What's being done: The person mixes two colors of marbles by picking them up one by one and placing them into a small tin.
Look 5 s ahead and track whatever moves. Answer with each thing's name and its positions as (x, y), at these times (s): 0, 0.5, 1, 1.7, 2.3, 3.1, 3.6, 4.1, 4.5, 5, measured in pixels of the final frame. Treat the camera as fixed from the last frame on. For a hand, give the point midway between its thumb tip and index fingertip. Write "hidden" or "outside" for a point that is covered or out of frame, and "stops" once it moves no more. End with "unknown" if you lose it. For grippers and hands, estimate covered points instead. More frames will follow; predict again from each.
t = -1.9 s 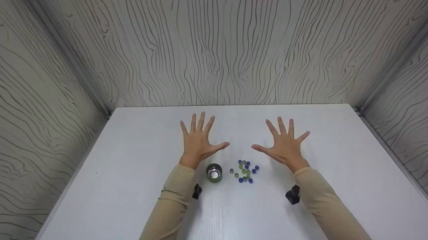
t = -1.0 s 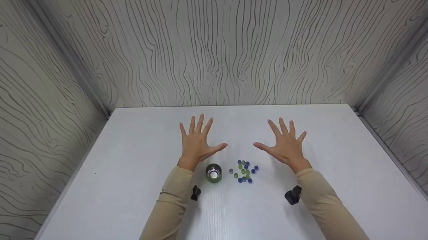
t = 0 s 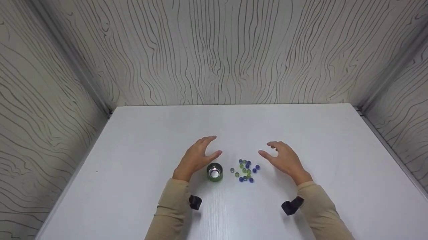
blue marble: (257, 167) (257, 167) (257, 167) (257, 167) (257, 167) (259, 165) (256, 162) (252, 160) (248, 159) (244, 160)
left hand: (224, 150) (224, 160) (222, 170) (221, 176) (221, 177) (223, 173) stops
right hand: (269, 154) (268, 162) (268, 171) (264, 173) (263, 174) (264, 171) (261, 169) (257, 168) (253, 166) (248, 167)

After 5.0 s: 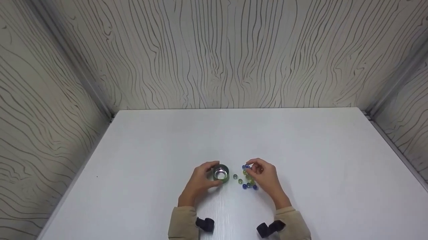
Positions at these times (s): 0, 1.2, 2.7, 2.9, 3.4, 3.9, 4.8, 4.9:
blue marble: (247, 167) (228, 174) (219, 177) (220, 177) (223, 179) stops
right hand: (251, 173) (234, 181) (242, 177) (242, 180) stops

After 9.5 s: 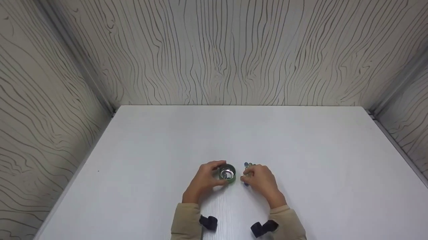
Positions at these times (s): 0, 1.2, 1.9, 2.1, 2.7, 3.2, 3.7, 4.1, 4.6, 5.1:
clear yellow-green marble: (242, 178) hidden (241, 176) (241, 173) (240, 168) (237, 169) (234, 171) (233, 172) (232, 172) hidden
right hand: (247, 182) (247, 184) (246, 181) (246, 179) (245, 174) (242, 175) (240, 177) (238, 179) (239, 179) (243, 176)

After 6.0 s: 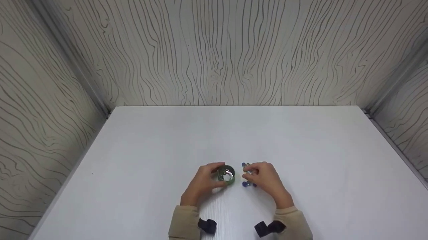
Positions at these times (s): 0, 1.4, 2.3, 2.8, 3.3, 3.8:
right hand: (248, 179) (249, 190) stops

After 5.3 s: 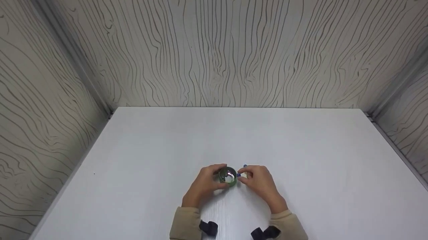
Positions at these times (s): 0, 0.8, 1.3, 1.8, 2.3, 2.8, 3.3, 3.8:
blue marble: (239, 175) (236, 175) (237, 175) (236, 176) (229, 181) stops

